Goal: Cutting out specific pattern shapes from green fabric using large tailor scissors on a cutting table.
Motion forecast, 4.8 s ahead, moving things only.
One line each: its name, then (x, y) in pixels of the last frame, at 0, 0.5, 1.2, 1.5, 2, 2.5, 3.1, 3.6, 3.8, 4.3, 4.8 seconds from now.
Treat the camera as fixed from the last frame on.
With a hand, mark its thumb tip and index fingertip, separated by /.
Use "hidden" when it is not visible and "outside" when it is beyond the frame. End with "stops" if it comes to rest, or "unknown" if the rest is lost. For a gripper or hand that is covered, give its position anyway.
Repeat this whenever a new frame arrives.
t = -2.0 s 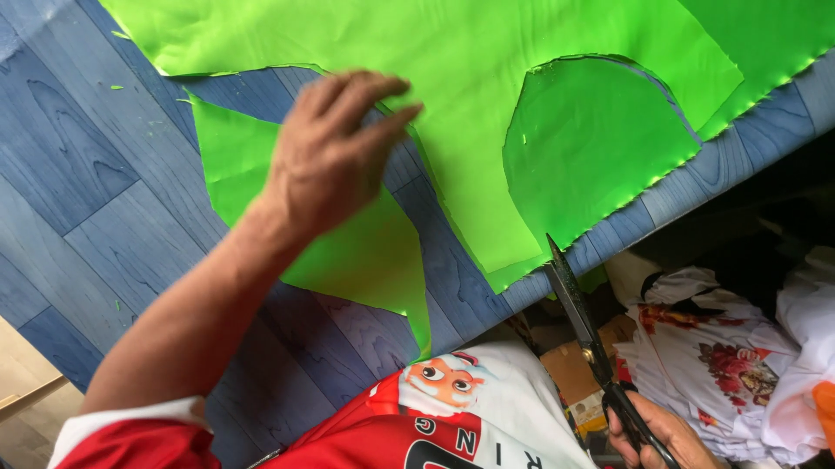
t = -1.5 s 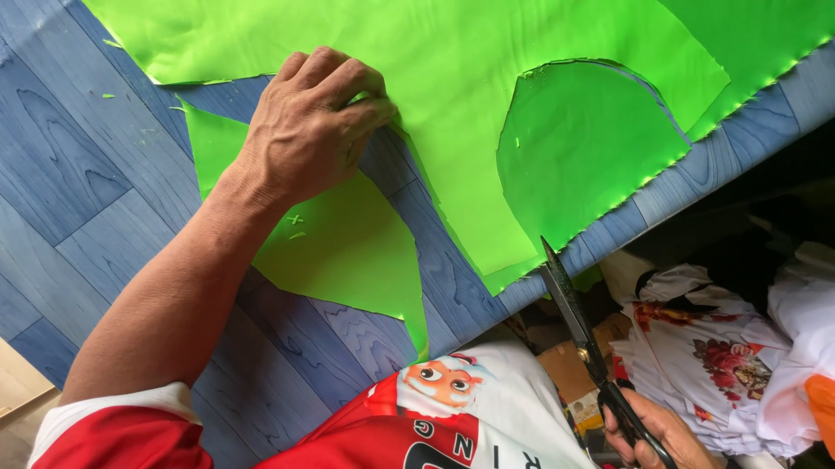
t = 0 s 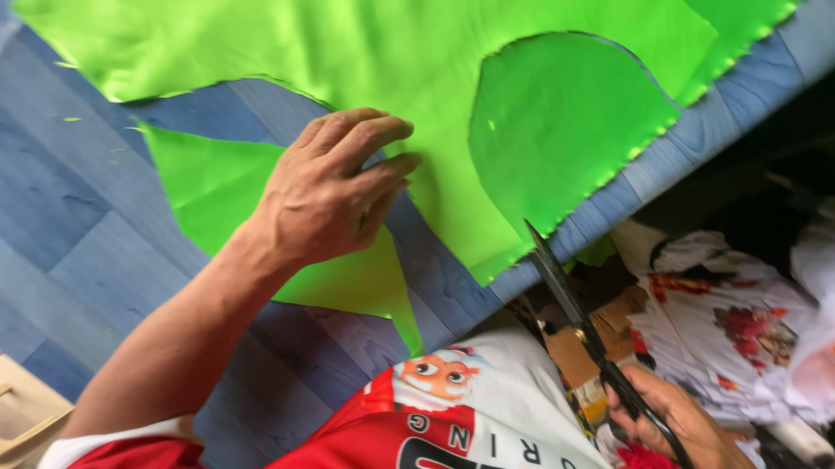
large black tailor scissors: (582, 335) (587, 335) (587, 337) (585, 335) (583, 334) (569, 323) (557, 314) (558, 311) (556, 307) (546, 297) (537, 286)
left hand: (390, 166)/(409, 154) (368, 132)/(375, 99) (475, 222)/(468, 211) (472, 219)/(466, 212) (468, 221)/(466, 211) (473, 227)/(465, 214) (472, 229)/(465, 213) (469, 229)/(467, 212) (468, 230)/(466, 211) (462, 231)/(462, 211) (458, 234)/(455, 216)
right hand: (625, 416)/(603, 399) (640, 413)/(610, 408) (631, 420)/(618, 415) (626, 430)/(616, 418) (628, 421)/(620, 420) (611, 413)/(615, 410) (594, 398)/(601, 401) (591, 397)/(599, 404) (590, 398)/(602, 407) (563, 386)/(578, 393) (549, 378)/(562, 387)

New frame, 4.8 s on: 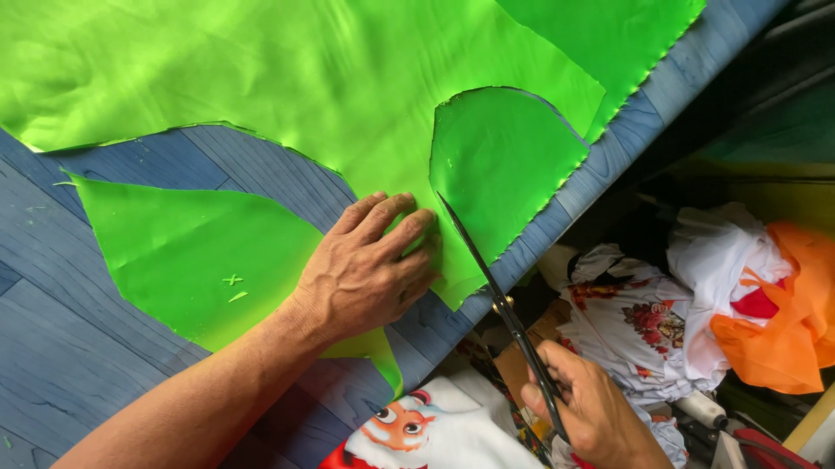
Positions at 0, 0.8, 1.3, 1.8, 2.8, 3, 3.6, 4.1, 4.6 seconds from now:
large black tailor scissors: (504, 305) (486, 302) (467, 297) (438, 292) (423, 276) (423, 271) (416, 258) (415, 248) (413, 243)
left hand: (438, 263)/(433, 248) (410, 217)/(418, 170) (410, 212)/(418, 168) (405, 214)/(415, 170) (410, 211)/(417, 170) (413, 215)/(416, 173) (403, 198)/(418, 177) (391, 192)/(418, 174) (388, 191)/(416, 172)
right hand: (530, 389)/(542, 396) (501, 390)/(518, 410) (477, 385)/(475, 399) (430, 369)/(428, 401) (414, 351)/(409, 382) (415, 346)/(405, 374) (411, 325)/(395, 351) (409, 313)/(394, 343) (405, 308)/(389, 338)

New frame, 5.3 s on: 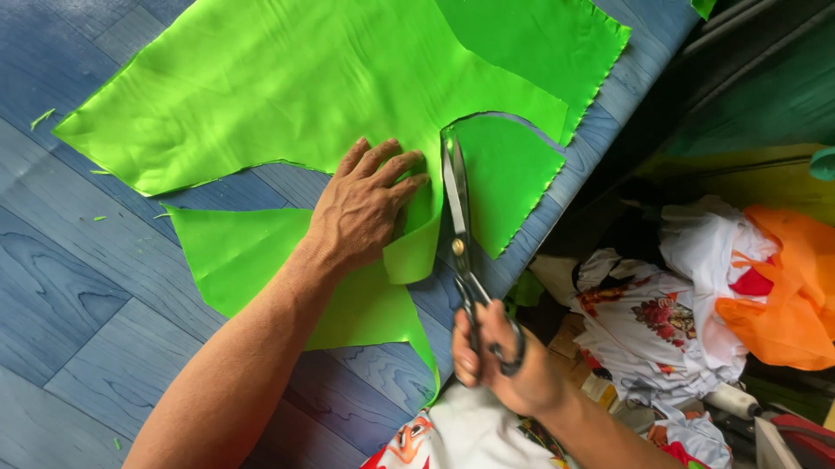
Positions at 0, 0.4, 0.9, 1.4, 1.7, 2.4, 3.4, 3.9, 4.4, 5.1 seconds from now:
large black tailor scissors: (459, 248) (562, 250) (590, 102) (527, 60) (500, 56) (457, 39) (544, 114) (561, 181) (559, 199) (562, 175)
rounded green fabric offcut: (504, 176) (504, 176) (504, 176) (492, 156) (493, 150) (487, 151) (545, 303) (520, 285) (518, 294) (514, 292)
small green fabric strip: hidden hidden hidden hidden hidden hidden (449, 284) (449, 284) (450, 287) (463, 273)
left hand: (401, 212)/(427, 181) (431, 184)/(433, 168) (488, 181)/(473, 144) (469, 166)/(469, 147) (470, 168)/(473, 144) (471, 158)/(470, 143) (521, 297)/(532, 330) (481, 282)/(466, 281) (476, 290)/(479, 299) (470, 296)/(473, 290)
right hand: (494, 306)/(463, 335) (639, 311)/(600, 327) (681, 100)/(666, 120) (602, 20)/(601, 34) (571, 4)/(571, 13) outside (619, 59)/(612, 79) (638, 142)/(627, 152) (639, 162)/(632, 166) (637, 136)/(624, 149)

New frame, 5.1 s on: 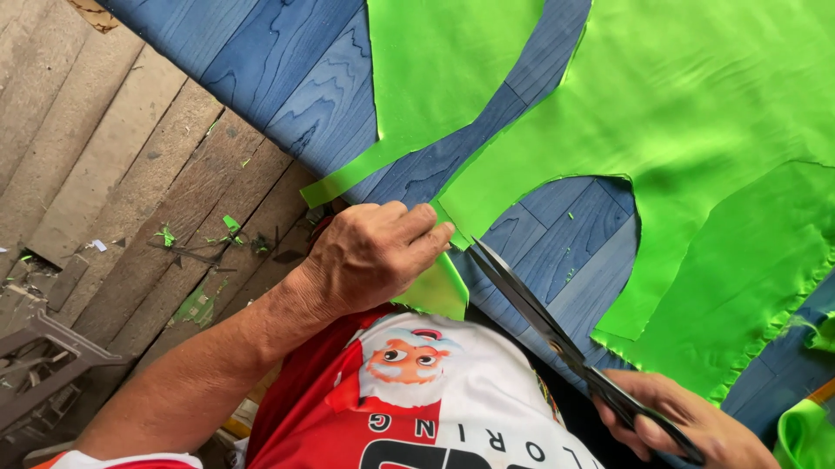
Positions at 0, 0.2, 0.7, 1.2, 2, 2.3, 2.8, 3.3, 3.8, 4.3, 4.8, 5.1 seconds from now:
large black tailor scissors: (562, 347) (560, 343) (551, 332) (537, 315) (519, 305) (518, 301) (481, 310) (449, 315) (459, 407) (486, 365) (520, 331) (540, 322)
rounded green fabric offcut: (432, 287) (437, 288) (437, 282) (443, 281) (446, 279) (447, 279) (387, 251) (363, 262) outside outside stops
small green fabric strip: (449, 227) (433, 211) (448, 225) (444, 225) (441, 226) (442, 222) (423, 209) (396, 221) outside outside outside outside
left hand: (432, 226)/(440, 231) (439, 222)/(442, 233) (451, 234)/(445, 223) (432, 228)/(446, 234) (440, 236)/(449, 240) (448, 230)/(452, 237) (418, 229)/(413, 233) (388, 244)/(370, 239) outside (618, 294)/(624, 301) (611, 307)/(610, 306) (610, 310)/(608, 309)
right hand: (639, 427)/(597, 418) (641, 420)/(600, 423) (636, 406)/(597, 417) (603, 395)/(580, 396) (574, 390)/(564, 387) (571, 378)/(580, 384) (502, 396)/(518, 403) (459, 407)/(484, 423) outside (427, 403)/(400, 365) (469, 326)/(429, 299) (496, 314)/(451, 288)

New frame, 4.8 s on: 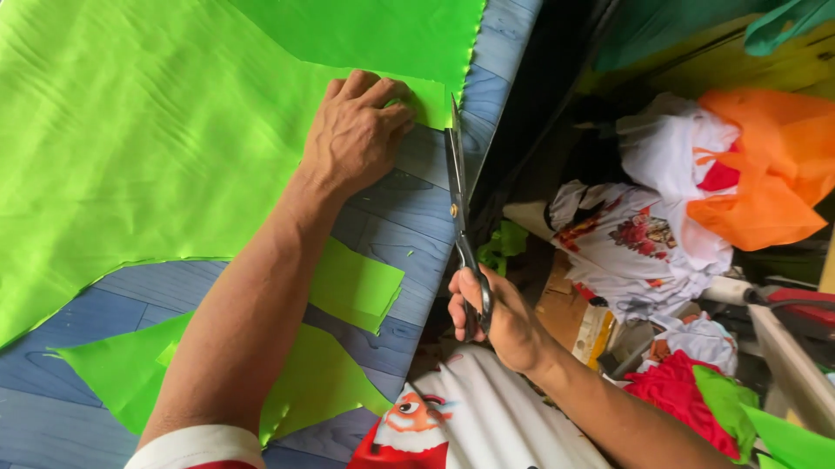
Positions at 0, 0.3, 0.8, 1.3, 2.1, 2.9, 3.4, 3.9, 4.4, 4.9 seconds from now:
large black tailor scissors: (458, 214) (445, 198) (441, 199) (444, 189) (513, 146) (522, 105) (519, 107) (499, 106) (475, 101) (452, 92)
left hand: (411, 124)/(410, 119) (414, 126)/(414, 119) (410, 123)/(408, 129) (407, 127)/(407, 134) (405, 116)/(408, 109) (396, 117)/(404, 103) (384, 112)/(401, 98) (381, 97)/(396, 88) (382, 99)/(394, 92) (386, 104)/(392, 99)
right hand: (465, 271)/(453, 297) (449, 250)/(438, 278) (440, 252)/(441, 287) (451, 232)/(441, 265) (577, 175)/(562, 207) (588, 115)/(594, 126) (584, 101)/(601, 113) (563, 94)/(583, 109) (535, 94)/(556, 104) (510, 83)/(532, 98)

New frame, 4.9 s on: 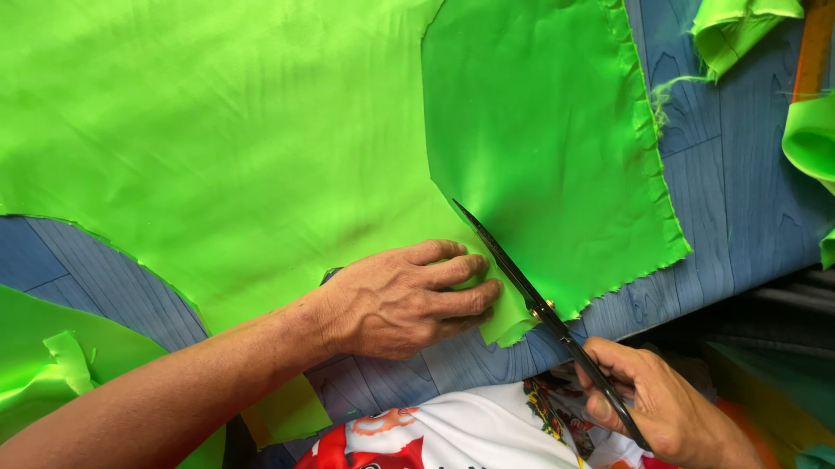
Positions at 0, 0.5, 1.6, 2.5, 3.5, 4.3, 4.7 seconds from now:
large black tailor scissors: (543, 313) (535, 297) (484, 296) (457, 279) (435, 269) (427, 224) (430, 223)
left hand: (469, 318)/(482, 308) (466, 318)/(478, 309) (404, 186)/(417, 76) stops
right hand: (590, 401)/(596, 399) (582, 390)/(596, 389) (503, 401)/(507, 408) (464, 383)/(459, 385) (427, 371)/(435, 386) (419, 318)/(422, 351) (428, 320)/(424, 341)

